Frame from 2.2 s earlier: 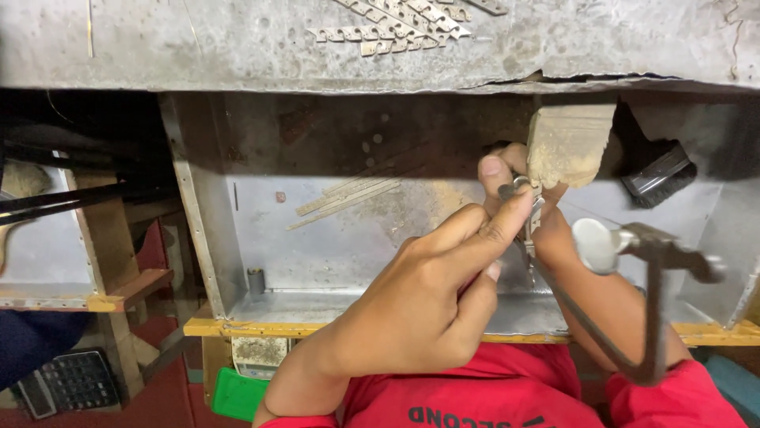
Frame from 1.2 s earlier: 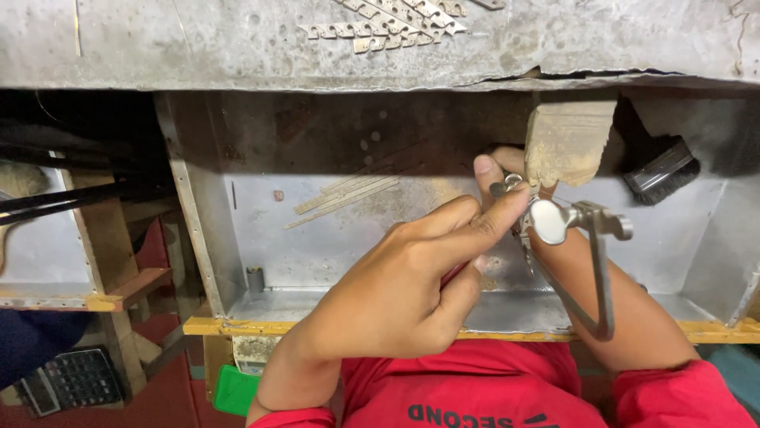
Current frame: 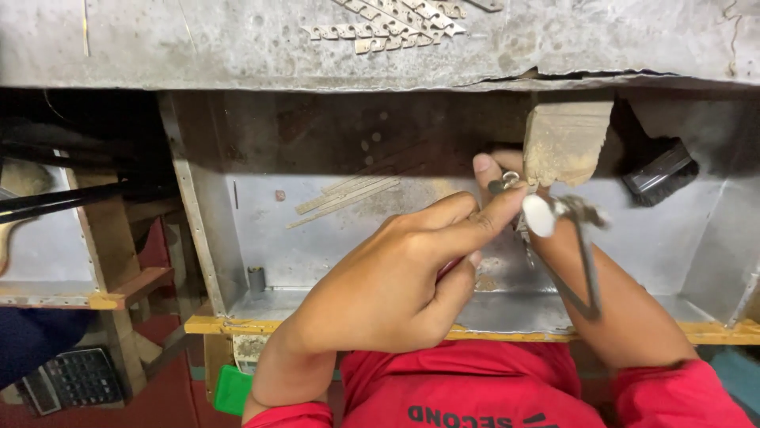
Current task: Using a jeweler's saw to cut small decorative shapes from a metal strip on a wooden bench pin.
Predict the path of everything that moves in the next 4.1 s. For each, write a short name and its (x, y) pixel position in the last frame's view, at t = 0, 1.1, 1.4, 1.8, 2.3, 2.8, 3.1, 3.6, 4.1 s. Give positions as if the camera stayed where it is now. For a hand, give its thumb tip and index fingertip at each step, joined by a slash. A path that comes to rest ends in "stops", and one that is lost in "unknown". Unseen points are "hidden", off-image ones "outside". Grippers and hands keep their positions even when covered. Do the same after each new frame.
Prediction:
jeweler's saw: (588, 271) (571, 252) (571, 247) (602, 270) (619, 263) (621, 278) (626, 286) (623, 286) (601, 265)
right hand: (471, 162)/(513, 192) (485, 159)/(496, 154) (485, 157)/(499, 155) (488, 150)/(516, 190) (528, 171)/(530, 178) (483, 155)/(522, 179) (500, 156)/(532, 175) (485, 152)/(524, 180) (487, 149)/(513, 173)

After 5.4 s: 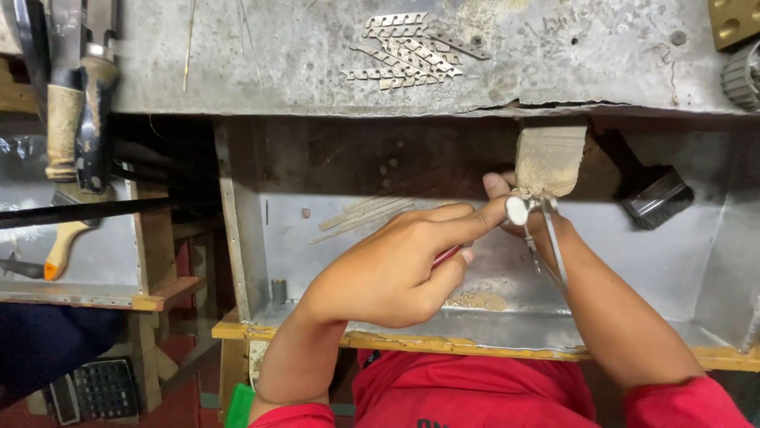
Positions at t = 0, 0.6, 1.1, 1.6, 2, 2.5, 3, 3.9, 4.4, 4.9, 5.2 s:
jeweler's saw: (556, 246) (559, 250) (557, 249) (589, 283) (588, 284) (601, 271) (633, 268) (609, 268) (618, 265) (605, 267) (587, 258)
red-handled pliers: (455, 248) (447, 242) (445, 241) (449, 236) (448, 239) (422, 239) (419, 272) (484, 243) (495, 249) (486, 248) (481, 247)
left hand: (463, 253)/(515, 199) (456, 246)/(512, 200) (451, 245)/(514, 200) (449, 244)/(515, 199) (448, 248)/(516, 199) (418, 248)/(430, 182) (425, 280)/(437, 221) (478, 268)/(477, 200) (492, 275)/(506, 203) (483, 271)/(500, 197) (477, 267)/(497, 195)
right hand: (486, 180)/(515, 202) (488, 179)/(499, 187) (489, 184)/(509, 201) (492, 180)/(514, 184) (488, 173)/(526, 195) (492, 172)/(518, 205) (493, 173)/(523, 202) (493, 174)/(518, 207) (496, 171)/(522, 212) (494, 174)/(519, 203) (490, 173)/(524, 204)

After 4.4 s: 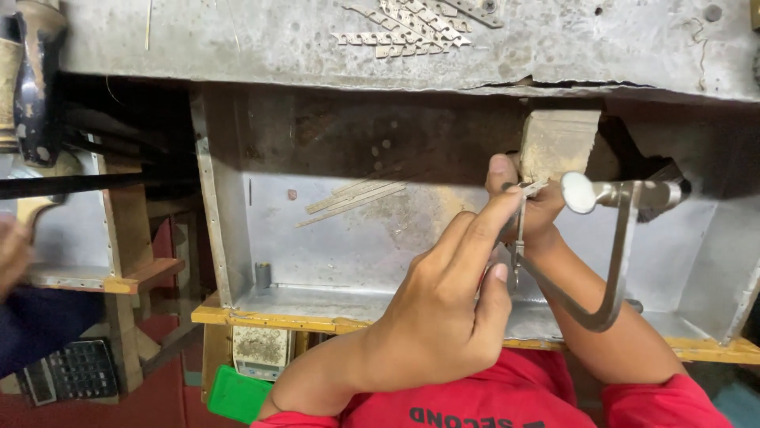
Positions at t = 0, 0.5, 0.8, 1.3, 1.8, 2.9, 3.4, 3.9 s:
jeweler's saw: (620, 259) (606, 260) (586, 250) (608, 270) (586, 267) (598, 263) (614, 291) (565, 242)
perforated metal strip: (530, 188) (523, 188) (519, 187) (520, 185) (522, 181) (526, 183) (526, 180) (519, 176)
red-handled pliers: (498, 241) (489, 240) (483, 239) (483, 235) (481, 231) (483, 231) (470, 226) (466, 225)
left hand: (493, 269)/(514, 191) (483, 265)/(508, 184) (478, 259)/(504, 182) (475, 261)/(506, 180) (471, 255)/(511, 179) (481, 247)/(515, 181) (471, 238)/(519, 175) (470, 232)/(520, 175)

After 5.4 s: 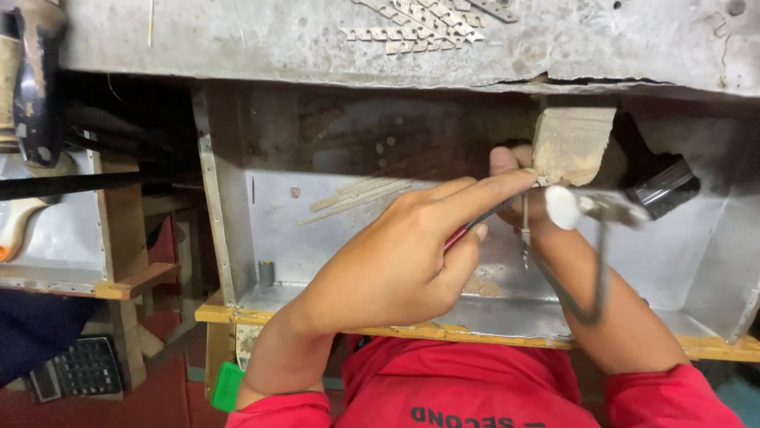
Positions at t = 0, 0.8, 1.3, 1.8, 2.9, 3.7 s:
jeweler's saw: (602, 267) (605, 250) (573, 235) (591, 249) (622, 253) (621, 251)
perforated metal strip: (540, 178) (541, 176) (534, 178) (543, 176) (529, 182) (524, 182)
red-handled pliers: (470, 225) (472, 221) (470, 223) (469, 217) (502, 223) (511, 223)
left hand: (464, 235)/(536, 175) (464, 231)/(537, 174) (457, 235)/(531, 179) (463, 230)/(538, 175) (477, 254)/(512, 188) (491, 248)/(511, 194)
right hand: (492, 156)/(518, 189) (499, 149)/(529, 182) (487, 159)/(513, 183) (487, 160)/(519, 172) (558, 176)/(529, 189) (526, 190)/(519, 195)

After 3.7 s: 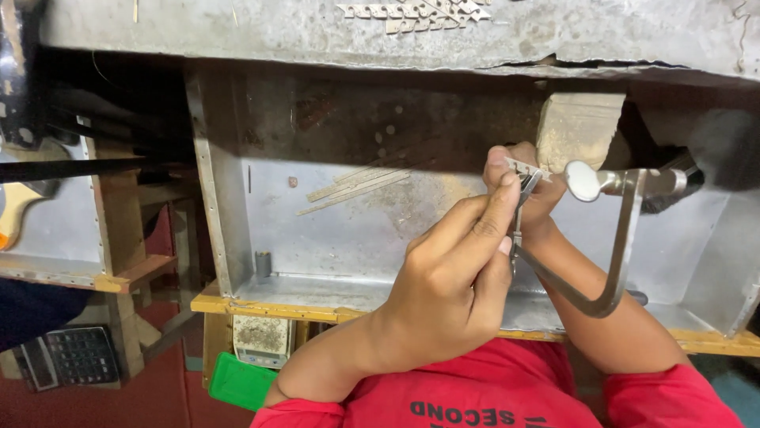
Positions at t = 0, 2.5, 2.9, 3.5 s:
jeweler's saw: (623, 244) (622, 259) (597, 231) (598, 246)
red-handled pliers: (514, 210) (512, 215) (504, 220) (486, 230)
left hand: (492, 237)/(515, 181) (491, 242)/(522, 169) (485, 239)/(521, 171) (476, 235)/(523, 175)
right hand: (528, 180)/(520, 186) (561, 161)/(538, 165) (507, 162)/(516, 165) (492, 149)/(521, 176)

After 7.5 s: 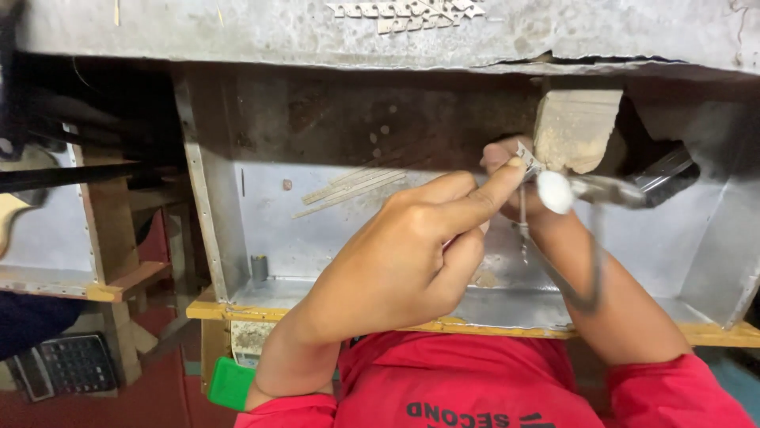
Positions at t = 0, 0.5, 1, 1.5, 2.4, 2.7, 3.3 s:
jeweler's saw: (596, 252) (588, 241) (571, 222) (612, 257) (573, 224) (613, 264) (631, 269)
right hand: (479, 157)/(508, 180) (481, 152)/(518, 175) (475, 161)/(506, 183) (482, 159)/(498, 180) (483, 151)/(490, 173) (500, 165)/(507, 173) (494, 157)/(495, 167)

